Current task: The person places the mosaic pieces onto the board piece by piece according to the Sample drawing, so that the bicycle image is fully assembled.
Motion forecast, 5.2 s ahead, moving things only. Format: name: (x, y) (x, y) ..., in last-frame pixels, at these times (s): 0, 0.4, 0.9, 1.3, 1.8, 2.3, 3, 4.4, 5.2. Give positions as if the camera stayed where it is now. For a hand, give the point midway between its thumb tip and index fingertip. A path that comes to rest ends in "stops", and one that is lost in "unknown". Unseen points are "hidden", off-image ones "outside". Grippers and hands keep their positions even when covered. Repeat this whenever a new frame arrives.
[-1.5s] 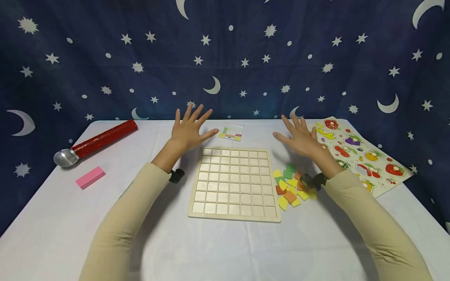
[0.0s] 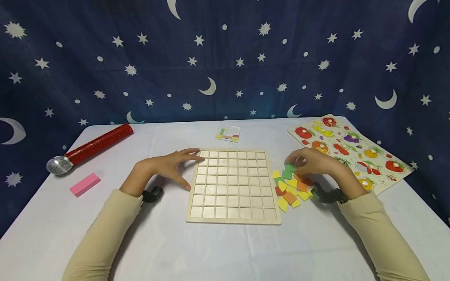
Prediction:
green square tile: (290, 168) (289, 167) (287, 167) (288, 166) (288, 165) (290, 163) (278, 160) (222, 167) (213, 171)
right hand: (292, 169) (292, 168) (288, 167) (289, 167) (290, 167) (292, 164) (279, 162) (223, 170) (215, 173)

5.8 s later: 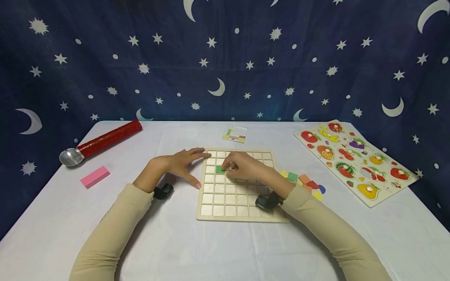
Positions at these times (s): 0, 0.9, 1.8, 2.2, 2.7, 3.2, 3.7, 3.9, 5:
green square tile: (292, 177) (292, 177) (292, 177) (292, 177) (292, 174) (292, 171) (292, 169) (291, 169) (264, 168)
right hand: (226, 174) (252, 175) (279, 171) (287, 174) (290, 175) (292, 174) (291, 172) (290, 171) (264, 171)

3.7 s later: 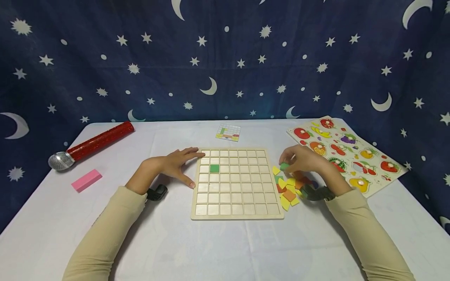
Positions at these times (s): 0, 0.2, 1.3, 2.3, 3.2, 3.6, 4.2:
green square tile: (285, 166) (284, 166) (257, 166) (238, 172) (220, 177) (216, 178) (214, 177)
right hand: (284, 169) (283, 168) (258, 169) (239, 175) (220, 180) stops

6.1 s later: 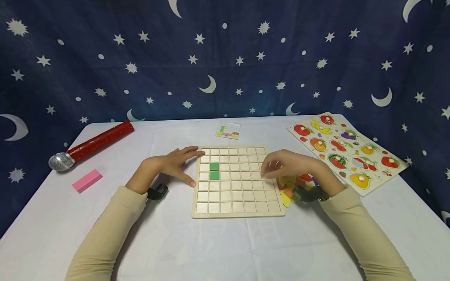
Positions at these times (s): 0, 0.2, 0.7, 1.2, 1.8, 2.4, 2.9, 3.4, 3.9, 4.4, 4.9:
green square tile: hidden hidden hidden (281, 174) (282, 171) (282, 169) (279, 168) (271, 169) (256, 169) (237, 172) (221, 180)
right hand: (266, 178) (271, 177) (279, 178) (285, 174) (284, 173) (283, 172) (280, 171) (271, 172) (256, 173) (237, 175) (221, 183)

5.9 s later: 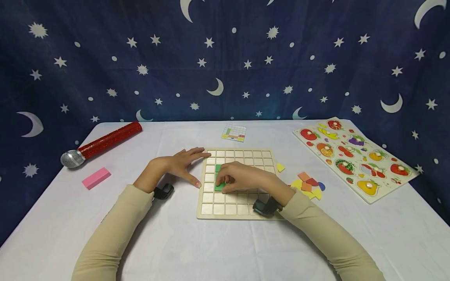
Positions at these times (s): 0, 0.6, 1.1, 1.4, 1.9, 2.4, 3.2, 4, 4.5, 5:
yellow quarter-circle tile: (281, 167) (281, 167) hidden hidden hidden (281, 168) (283, 167) (278, 165) (261, 169) (245, 171)
right hand: (220, 191) (228, 188) (248, 180) (259, 175) (277, 170) (282, 170) (284, 170) (279, 169) (262, 172) (246, 175)

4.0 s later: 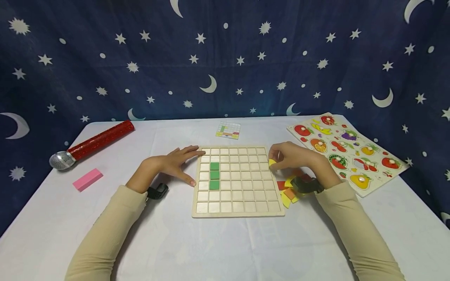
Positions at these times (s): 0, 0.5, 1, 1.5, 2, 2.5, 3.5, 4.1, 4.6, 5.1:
yellow quarter-circle tile: (272, 162) (255, 166) (239, 168) (228, 167) (224, 167) stops
right hand: (273, 166) (257, 170) (241, 173) (230, 169) (227, 169) (227, 170) (257, 176) (281, 181) (290, 186) (287, 183)

